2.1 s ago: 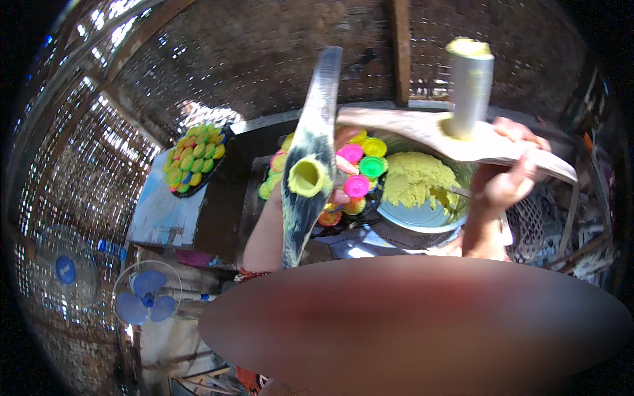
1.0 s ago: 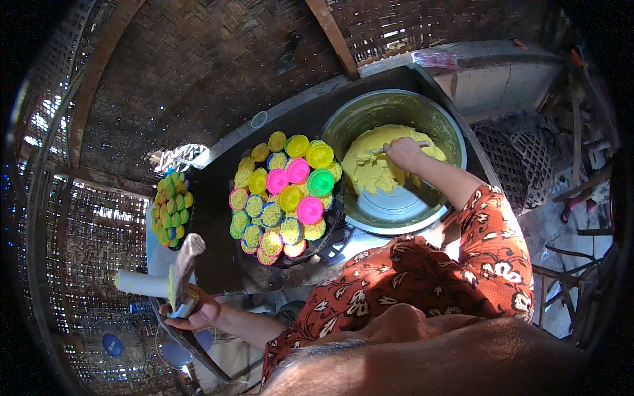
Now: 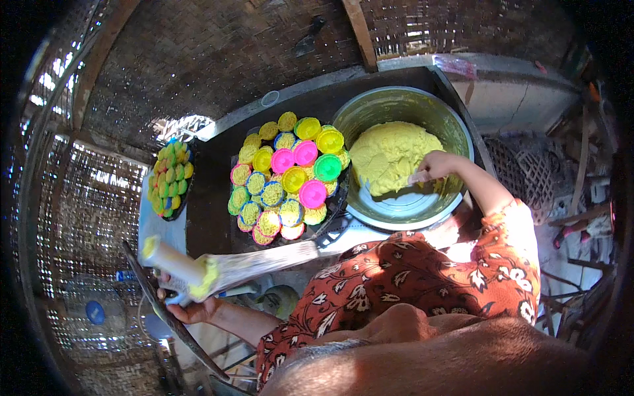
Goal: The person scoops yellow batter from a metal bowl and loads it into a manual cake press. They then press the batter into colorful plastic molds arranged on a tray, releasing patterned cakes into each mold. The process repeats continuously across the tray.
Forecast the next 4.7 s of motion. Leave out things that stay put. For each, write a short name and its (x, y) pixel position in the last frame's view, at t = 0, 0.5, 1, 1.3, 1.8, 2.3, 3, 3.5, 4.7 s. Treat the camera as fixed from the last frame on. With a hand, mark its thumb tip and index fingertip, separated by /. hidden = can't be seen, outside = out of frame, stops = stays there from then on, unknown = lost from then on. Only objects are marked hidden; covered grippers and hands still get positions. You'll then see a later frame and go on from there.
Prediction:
dark wooden press handle with metal tube: (166, 311) (337, 197) (352, 178) (326, 175) (350, 170) (349, 162) (329, 128) (320, 119) (231, 158)
wooden plunger with white cylinder: (210, 273) (318, 184) (332, 190) (320, 196) (330, 180) (333, 177) (370, 186) (364, 186) (315, 194)
wooden spatula: (416, 178) (422, 182) (430, 190) (407, 190) (427, 167) (420, 177) (406, 148) (390, 172) hidden
left hand: (168, 312)/(161, 295) (351, 215)/(346, 181) (357, 193)/(350, 171) (339, 176)/(332, 155) (363, 189)/(354, 155) (365, 177)/(353, 150) (348, 140)/(342, 121) (331, 121)/(337, 113) (265, 165)/(263, 147)
right hand: (421, 184)/(423, 178) (458, 189)/(441, 188) (384, 215)/(374, 197) (439, 203)/(424, 189) (441, 182)/(446, 162) (387, 201)/(360, 189) (436, 176)/(436, 156) (412, 192)/(410, 174) (417, 172)/(429, 132)

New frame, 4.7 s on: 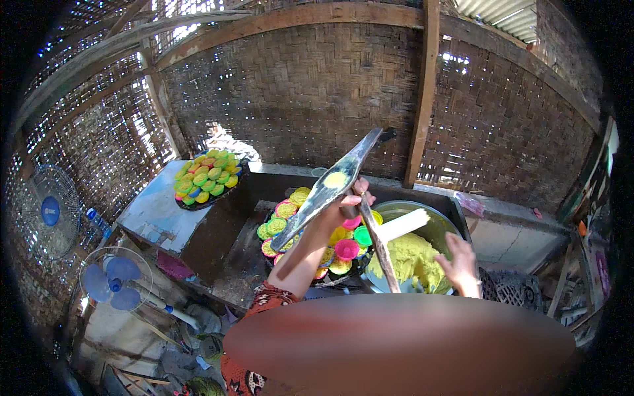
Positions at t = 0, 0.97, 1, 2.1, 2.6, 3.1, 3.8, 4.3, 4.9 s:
dark wooden press handle with metal tube: (333, 184) (336, 223) (337, 223) (318, 187) (326, 197) (319, 190) (320, 196) (319, 176) (341, 203)
wooden plunger with white cylinder: (378, 238) (360, 211) (359, 211) (337, 163) (340, 182) (330, 178) (329, 185) (331, 164) (351, 196)
left hand: (356, 202)/(359, 190) (348, 245)/(351, 218) (348, 248)/(351, 219) (281, 123)/(299, 108) (282, 142)/(294, 146) (280, 140)/(290, 146) (280, 146)/(289, 153) (272, 115)/(293, 102) (304, 146)/(319, 146)
right hand: (434, 259)/(450, 234) (367, 266)/(366, 217) (365, 268)/(363, 218) (383, 181)/(362, 223) (371, 194)/(372, 218) (350, 189)/(356, 209) (344, 200)/(352, 208) (369, 180)/(361, 207) (382, 208)/(377, 235)

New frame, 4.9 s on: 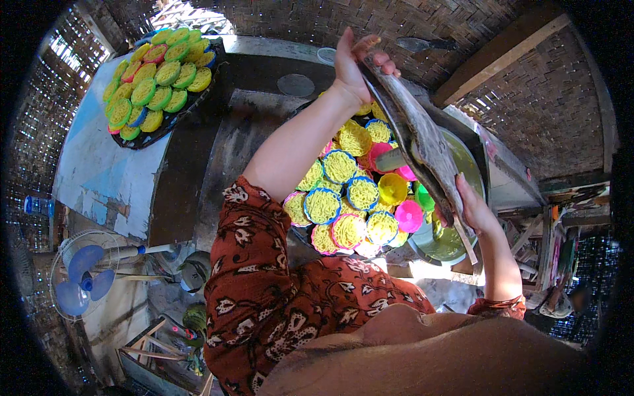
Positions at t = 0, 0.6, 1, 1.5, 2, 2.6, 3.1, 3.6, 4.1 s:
dark wooden press handle with metal tube: (407, 148) (406, 153) (410, 152) (400, 142) (424, 144) (499, 190) (478, 230) (476, 217) (437, 290)
wooden plunger with white cylinder: (426, 144) (420, 146) (427, 147) (417, 135) (441, 143) (513, 206) (510, 291) (535, 281) (508, 253)
left hand: (344, 28)/(377, 38) (346, 32)/(374, 46) (355, 35)/(382, 48) (346, 24)/(375, 36) (354, 18)/(400, 30) (474, 193)/(477, 191) (453, 251)/(469, 235) (479, 223)/(484, 216) (460, 274)/(472, 252)
right hand: (459, 174)/(439, 200) (452, 178)/(444, 210) (456, 183)/(448, 202) (444, 175)/(441, 192) (461, 185)/(450, 196) (511, 212)/(533, 188) (492, 298)/(521, 292) (541, 302)/(546, 299) (450, 219)/(459, 200)

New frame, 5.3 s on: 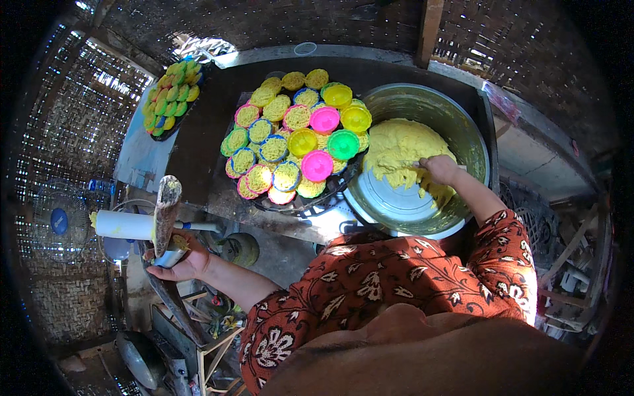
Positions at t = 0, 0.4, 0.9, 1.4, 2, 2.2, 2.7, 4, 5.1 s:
dark wooden press handle with metal tube: (163, 272) (161, 273) (162, 272) (160, 264) (366, 181) (374, 176) (330, 138) (429, 128) (398, 114)
wooden plunger with white cylinder: (161, 223) (169, 220) (192, 220) (261, 240) (340, 204) (347, 205) (346, 199) (401, 78) (412, 169)
wooden spatula: (431, 165) (416, 180) (428, 179) (454, 195) (471, 195) (468, 213) (506, 225) (485, 151) (466, 175)
left hand: (149, 271)/(145, 256) (148, 265)/(145, 250) (150, 272)/(147, 249) (203, 261)/(188, 234) (366, 196)/(356, 174) (377, 192)/(366, 167) (349, 154)/(342, 128) (433, 138)/(428, 104) (412, 122)/(407, 104)
right hand: (432, 175)/(425, 165) (427, 191)/(423, 182) (442, 188)/(440, 184) (469, 209)/(467, 208) (496, 204)/(490, 170) (467, 210)/(463, 185) (517, 224)/(532, 206) (488, 172)/(488, 148) (469, 179)/(480, 168)

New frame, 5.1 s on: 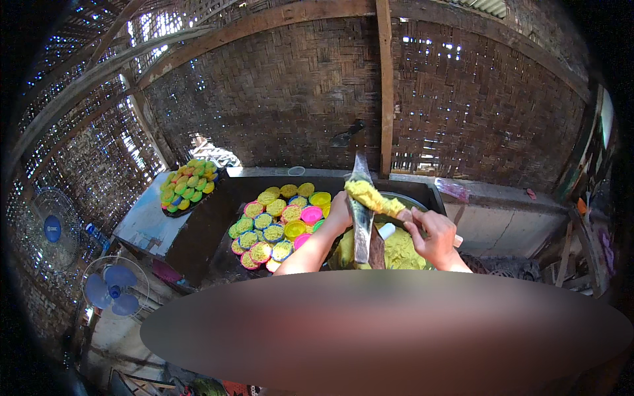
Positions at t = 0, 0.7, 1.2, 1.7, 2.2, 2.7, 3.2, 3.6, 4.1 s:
dark wooden press handle with metal tube: (362, 205) (290, 185) (264, 185) (257, 186) (263, 186) (290, 223) (290, 195) (274, 238) (170, 236)
wooden plunger with white cylinder: (376, 244) (332, 238) (308, 251) (294, 258) (308, 249) (361, 220) (298, 233) (286, 214) (152, 243)
wooden spatula: (401, 213) (422, 230) (420, 252) (417, 271) stops
left hand: (372, 208)/(367, 197) (307, 197)/(306, 189) (274, 207)/(279, 197) (254, 216)/(264, 202) (255, 212)/(290, 174) (307, 234)/(311, 210) (310, 261)/(317, 235) (300, 253)/(298, 225) (176, 239)/(186, 213)
right hand: (411, 224)/(416, 214) (421, 238)/(426, 237) (399, 262)/(403, 259) (331, 240)/(273, 243) (336, 234)/(281, 234) (330, 263)/(377, 207) (303, 293)/(295, 255) (284, 285)/(290, 231) (356, 221)/(362, 215)

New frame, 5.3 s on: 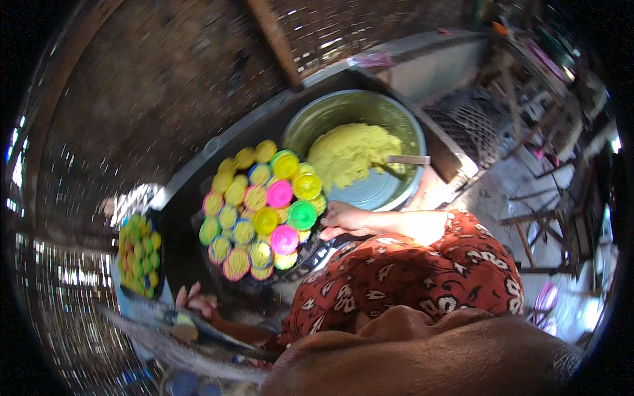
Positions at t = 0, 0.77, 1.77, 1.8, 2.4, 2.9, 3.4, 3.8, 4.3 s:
dark wooden press handle with metal tube: (188, 322) (193, 329) (212, 293) (213, 292) (217, 256) (231, 224) (221, 229) (220, 240) (219, 242)
wooden plunger with white cylinder: (178, 351) (192, 356) (204, 277) (208, 255) (204, 218) (224, 193) (214, 206) (216, 219) (218, 224)
left hand: (194, 326)/(176, 290) (204, 334)/(183, 295) (221, 274)/(196, 253) (226, 268)/(199, 249) (102, 246)/(102, 194) (144, 231)/(148, 196) (142, 237)/(147, 215) (145, 245)/(156, 224) (146, 247)/(156, 225)
right hand: (321, 222)/(317, 219) (304, 155)/(304, 160) (330, 221)/(322, 217) (315, 225)/(302, 221) (272, 170)/(291, 230) (256, 167)/(285, 193) (240, 187)/(271, 197) (242, 206)/(279, 212) (251, 213)/(281, 211)

